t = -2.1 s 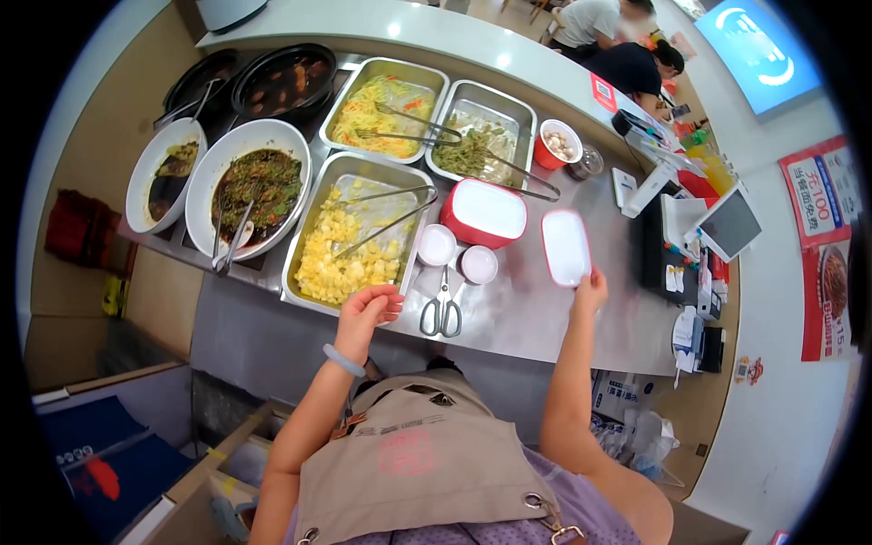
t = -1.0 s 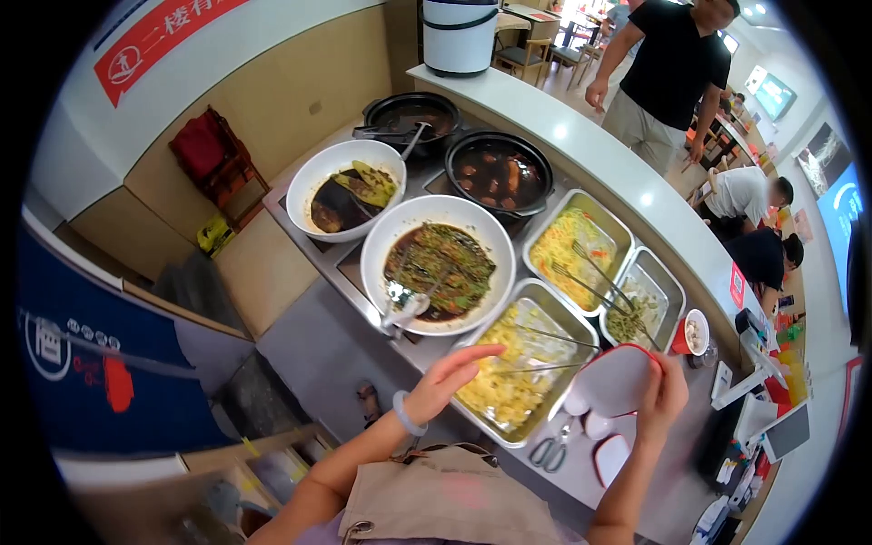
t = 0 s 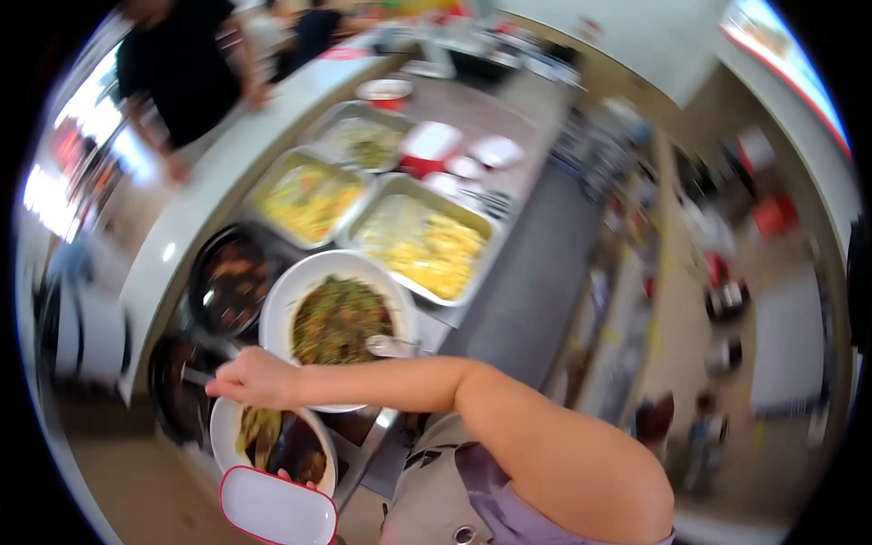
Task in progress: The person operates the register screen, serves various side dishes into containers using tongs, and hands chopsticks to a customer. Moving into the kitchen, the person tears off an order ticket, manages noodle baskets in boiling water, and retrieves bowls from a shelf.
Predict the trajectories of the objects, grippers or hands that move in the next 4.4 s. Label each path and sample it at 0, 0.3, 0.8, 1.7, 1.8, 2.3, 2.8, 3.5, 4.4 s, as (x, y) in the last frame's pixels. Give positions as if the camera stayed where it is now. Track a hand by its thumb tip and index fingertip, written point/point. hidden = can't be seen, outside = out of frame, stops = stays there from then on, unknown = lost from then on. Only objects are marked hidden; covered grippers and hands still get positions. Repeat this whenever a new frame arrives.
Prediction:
white dish with red rim: (278, 508) (393, 381) (595, 230) (560, 179) (528, 180) (419, 355) (377, 361) outside (252, 526)
wrapped disposable chopsticks: hidden (716, 257) (698, 257) (661, 151) (615, 87) (326, 44) (244, 69) (244, 69) hidden
slotted metal tongs with black grips: (195, 410) (195, 410) (195, 410) (195, 410) (195, 410) (195, 410) (195, 410) (200, 435) (176, 288)
left hand: (252, 510)/(253, 468) (361, 379)/(390, 338) (588, 213)/(585, 212) (537, 164)/(548, 161) (503, 170)/(509, 159) (400, 374)/(362, 348) (370, 404)/(331, 363) outside/(257, 541) (241, 544)/(232, 511)
right hand: (223, 384)/(240, 383) (585, 217)/(587, 208) (693, 275)/(694, 268) (653, 174)/(648, 175) (606, 106)/(593, 108) (321, 44)/(320, 54) (297, 38)/(272, 68) (182, 444)/(184, 411) (167, 288)/(184, 292)

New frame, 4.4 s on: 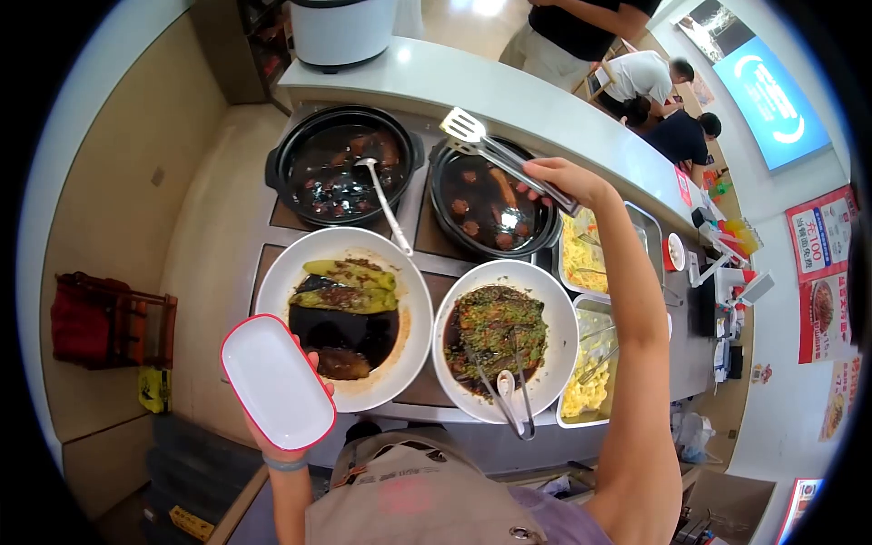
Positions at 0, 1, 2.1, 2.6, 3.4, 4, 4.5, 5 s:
white dish with red rim: (278, 381) (367, 339) (456, 187) (494, 172) (515, 162) (438, 135) (310, 145) (294, 167)
slotted metal tongs with black grips: (507, 159) (548, 187) (564, 187) (576, 193) (591, 181) (516, 224) (524, 233) (524, 233)
steel ladle: (384, 204) (384, 204) (384, 204) (384, 204) (384, 204) (384, 204) (384, 204) (472, 153)
left hand: (238, 379)/(272, 338) (336, 330)/(362, 294) (423, 168)/(451, 161) (469, 149)/(494, 151) (488, 143)/(512, 142) (401, 119)/(432, 109) (266, 135)/(300, 121) (251, 159)/(285, 141)
right hand: (521, 160)/(511, 176) (565, 203)/(572, 199) (573, 205)/(575, 201) (590, 210)/(588, 207) (590, 208)/(601, 189) (520, 248)/(545, 230) (433, 237)/(412, 212) (489, 191)/(491, 178)

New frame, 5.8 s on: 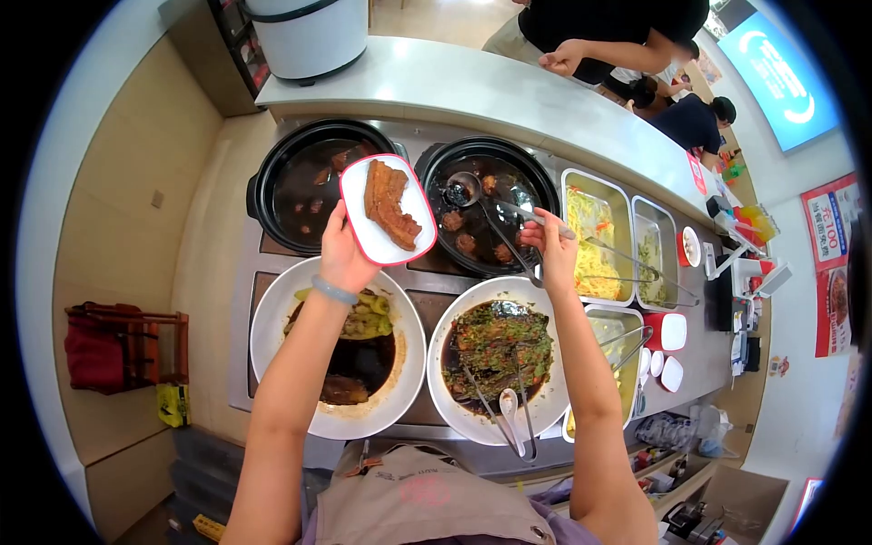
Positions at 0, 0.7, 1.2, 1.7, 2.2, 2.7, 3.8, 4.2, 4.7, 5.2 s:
white dish with red rim: (388, 208) (458, 179) (484, 183) (495, 149) (511, 109) (531, 93) hidden hidden hidden hidden
slotted metal tongs with black grips: (512, 243) (512, 243) (512, 243) (512, 243) (512, 243) (512, 243) (512, 243) (514, 231) (344, 215) (401, 266)
steel ladle: (508, 207) (541, 202) (544, 202) (587, 195) (573, 266) (543, 256) (346, 236) stops
left hand: (346, 194)/(380, 180) (423, 166)/(452, 157) (452, 164)/(481, 159) (467, 129)/(494, 127) (486, 88)/(513, 87) (505, 69)/(531, 74) (127, 401)/(130, 370) (125, 374)/(131, 344) (131, 386)/(140, 363) (254, 434)/(264, 421)
right hand: (551, 211)/(535, 207) (617, 228)/(594, 218) (574, 259)/(573, 239) (640, 259)/(625, 241) (630, 310)/(613, 296) (602, 297)/(585, 285) (508, 260)/(527, 229) (529, 261)/(556, 255) (344, 250)/(357, 232) (691, 368)/(683, 367)

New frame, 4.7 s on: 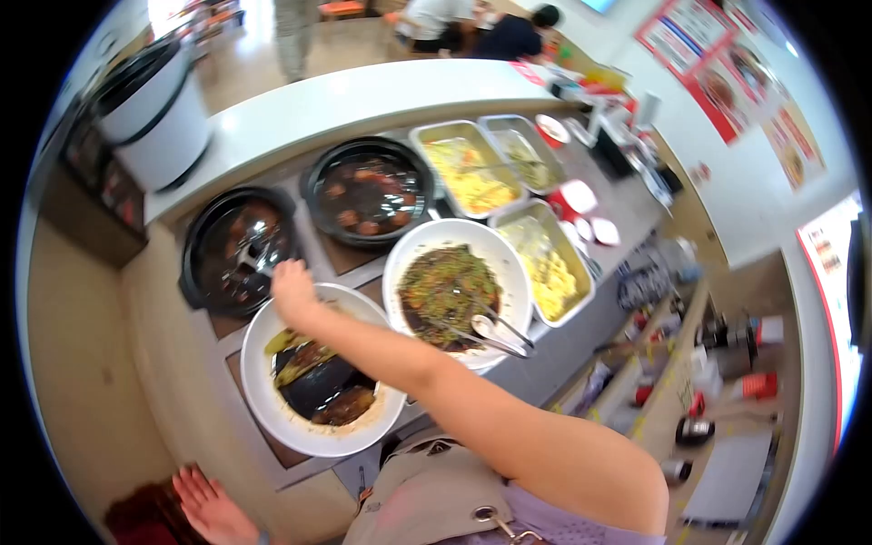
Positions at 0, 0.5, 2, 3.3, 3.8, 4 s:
white dish with red rim: (605, 232) (605, 232) outside outside outside hidden
slotted metal tongs with black grips: (262, 263) (321, 256) hidden hidden hidden hidden
left hand: (182, 506)/(177, 481) (290, 442)/(292, 429) outside outside outside unknown
right hand: (277, 289)/(278, 270) (605, 203)/(598, 208) outside outside outside unknown

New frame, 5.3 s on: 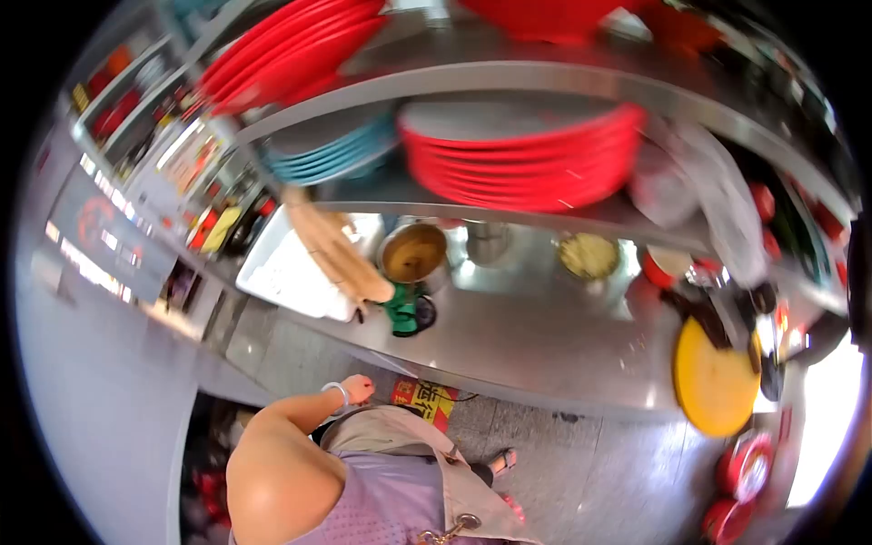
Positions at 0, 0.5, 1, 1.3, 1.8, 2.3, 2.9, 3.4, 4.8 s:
white paper order ticket: hidden hidden hidden (140, 158) (140, 158) (140, 156) (156, 186) (151, 172) hidden
left hand: (377, 384)/(375, 390) (288, 408)/(289, 412) (238, 352)/(239, 349) (181, 266)/(183, 261) unknown
right hand: (517, 497)/(513, 495) (317, 371)/(316, 370) (227, 306)/(228, 308) (226, 270)/(228, 269) unknown

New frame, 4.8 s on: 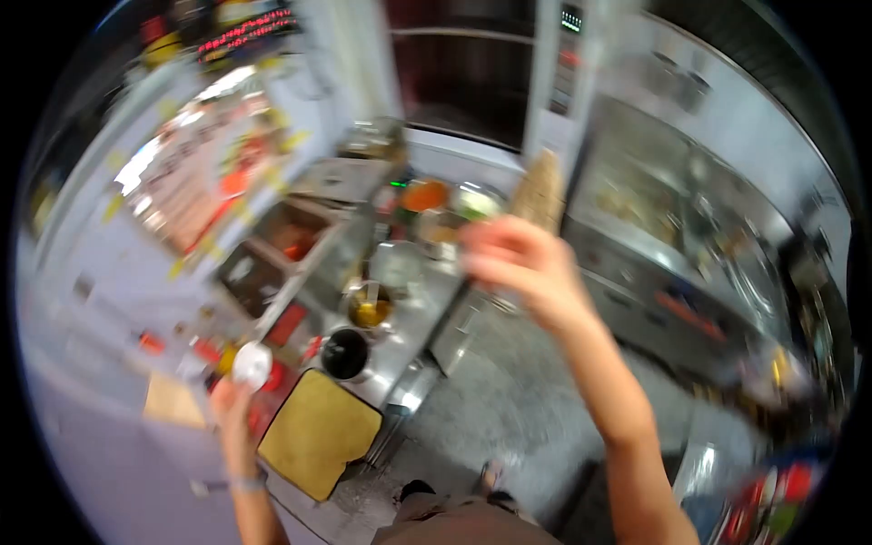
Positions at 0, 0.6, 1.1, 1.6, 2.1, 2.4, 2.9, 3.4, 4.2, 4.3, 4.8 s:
metal noodle basket with wooden handle: hidden (697, 243) (697, 243) (697, 243) (704, 228) (719, 237) (728, 180) stops
metal noodle basket with wooden handle: hidden hidden hidden (648, 194) (648, 194) (648, 194) (648, 194) (644, 194) (672, 167) (680, 170) (677, 221)
left hand: (220, 409)/(218, 415) (382, 223)/(365, 234) (452, 147)/(444, 149) (590, 174)/(585, 172) (625, 163)/(622, 159) (616, 152)/(613, 148) (617, 161)/(614, 160) (605, 188)/(607, 190) (620, 178)/(619, 181) stops
right hand: (392, 251)/(386, 230) (639, 266)/(636, 270) (637, 217)/(633, 219) (692, 267)/(692, 270) (718, 237)/(719, 237) (740, 251)/(740, 251) (697, 215)/(693, 218) (647, 159)/(648, 161) (695, 137)/(693, 138) (698, 135)/(696, 136) (695, 203)/(695, 207)

